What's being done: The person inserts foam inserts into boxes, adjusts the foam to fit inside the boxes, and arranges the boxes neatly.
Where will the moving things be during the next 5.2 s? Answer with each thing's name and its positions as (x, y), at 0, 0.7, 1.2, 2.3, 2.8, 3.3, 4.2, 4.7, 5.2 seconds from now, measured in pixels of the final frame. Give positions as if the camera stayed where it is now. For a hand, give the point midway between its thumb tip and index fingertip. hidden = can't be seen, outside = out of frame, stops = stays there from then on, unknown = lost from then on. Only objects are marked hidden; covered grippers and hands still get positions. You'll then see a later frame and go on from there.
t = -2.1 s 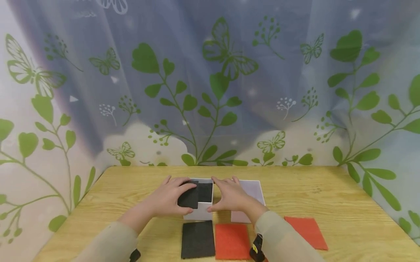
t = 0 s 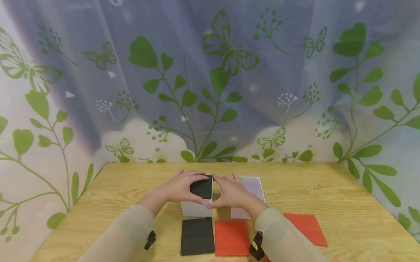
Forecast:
left hand: (208, 187) (209, 181) (210, 184) (213, 189) (198, 192) (194, 194) (206, 192) (199, 200) (206, 200)

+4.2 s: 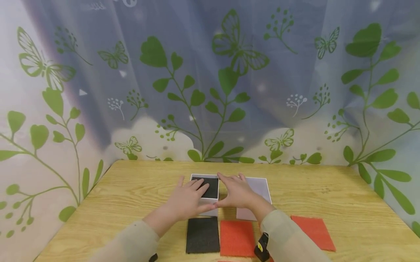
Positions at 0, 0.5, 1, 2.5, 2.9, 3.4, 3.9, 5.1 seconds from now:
left hand: (212, 192) (205, 199) (213, 200) (211, 199) (216, 197) (217, 194) (207, 193) (206, 195)

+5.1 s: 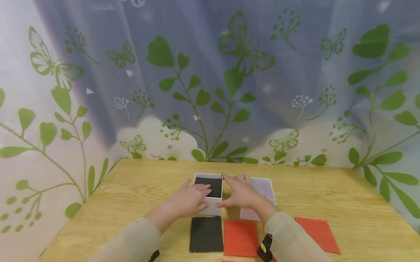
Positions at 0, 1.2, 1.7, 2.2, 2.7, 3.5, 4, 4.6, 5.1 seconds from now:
left hand: (210, 195) (204, 196) (218, 197) (220, 199) (220, 204) (213, 234) stops

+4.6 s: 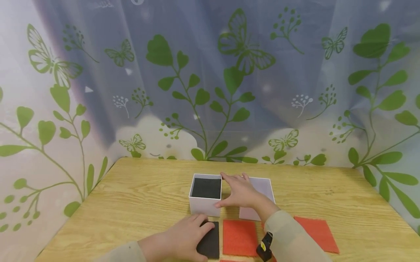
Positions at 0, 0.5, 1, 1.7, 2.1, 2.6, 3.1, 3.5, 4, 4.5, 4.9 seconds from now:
black foam square: (205, 239) (205, 237) (202, 217) (203, 194) (205, 191) (207, 188) stops
left hand: (212, 235) (212, 233) (207, 216) (208, 193) (210, 191) (210, 187) (213, 185) (213, 185) (213, 186) (210, 181) (203, 182)

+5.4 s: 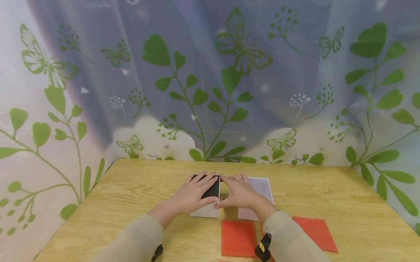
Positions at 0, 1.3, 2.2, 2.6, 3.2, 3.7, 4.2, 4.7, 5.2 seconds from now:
left hand: (217, 185) (218, 187) (203, 188) (203, 189) (218, 192) (219, 191) (220, 191) (209, 191) (205, 192)

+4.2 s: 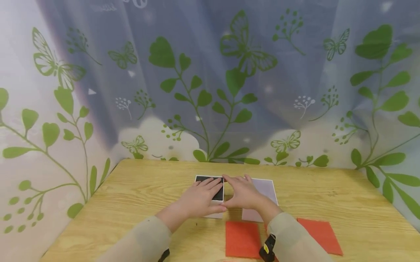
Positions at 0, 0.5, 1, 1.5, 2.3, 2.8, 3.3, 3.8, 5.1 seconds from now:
left hand: (224, 192) (213, 192) (209, 193) (205, 192) (212, 197) (219, 203) stops

